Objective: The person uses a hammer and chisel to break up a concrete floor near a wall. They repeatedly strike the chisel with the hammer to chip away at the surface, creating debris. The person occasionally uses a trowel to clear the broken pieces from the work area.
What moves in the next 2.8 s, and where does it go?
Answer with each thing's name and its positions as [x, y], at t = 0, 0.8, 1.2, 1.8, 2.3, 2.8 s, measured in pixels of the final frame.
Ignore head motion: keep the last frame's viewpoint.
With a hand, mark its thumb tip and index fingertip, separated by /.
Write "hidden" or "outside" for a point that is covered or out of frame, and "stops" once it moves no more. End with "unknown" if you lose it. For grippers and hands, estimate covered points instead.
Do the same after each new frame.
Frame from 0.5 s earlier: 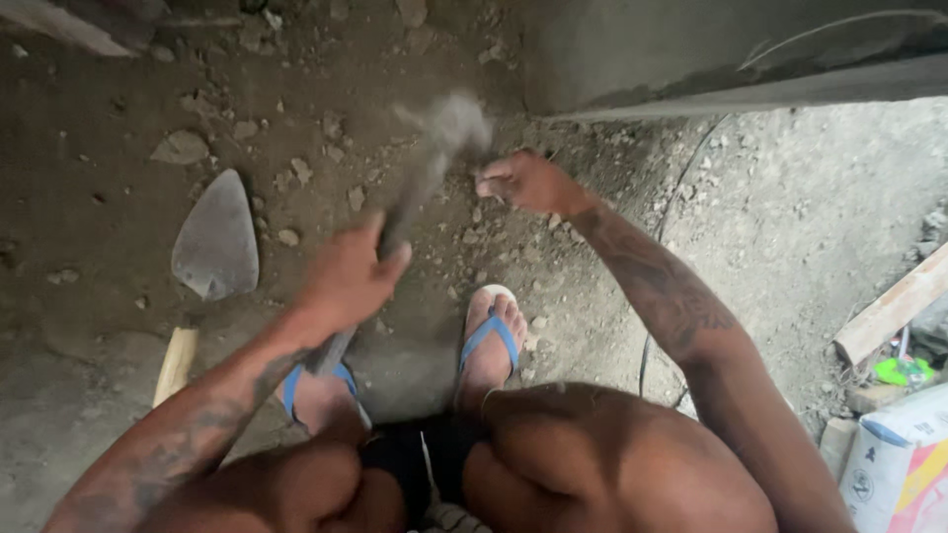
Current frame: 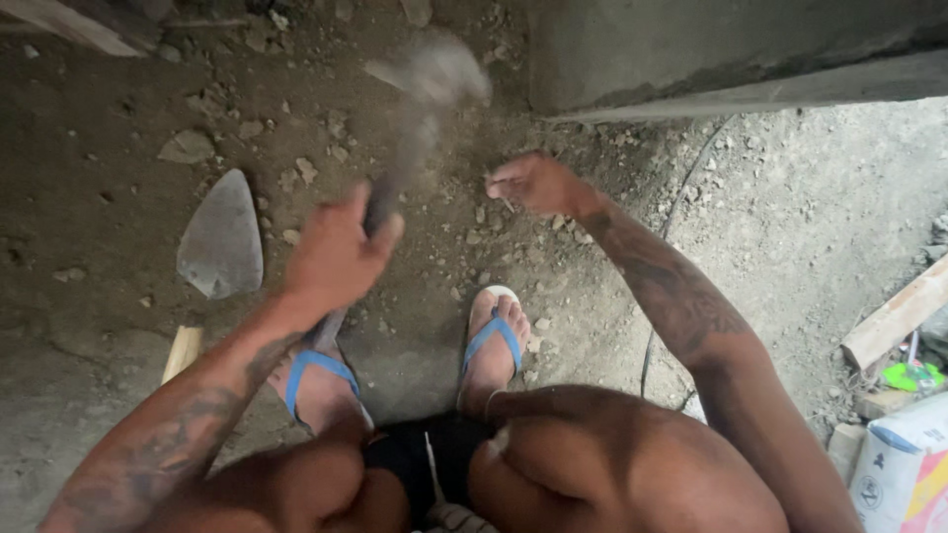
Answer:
claw hammer with wooden handle: [394, 175] [348, 181] [368, 195] [371, 203] [362, 211] [347, 197]
left hand: [404, 222]/[370, 200] [356, 226]/[340, 219] [377, 234]/[347, 209] [383, 248]/[351, 219] [373, 253]/[353, 234] [362, 229]/[331, 231]
right hand: [489, 188]/[491, 186] [478, 222]/[468, 193] [541, 215]/[542, 192] [538, 181]/[535, 170] [450, 303]/[431, 276] [588, 215]/[586, 219]

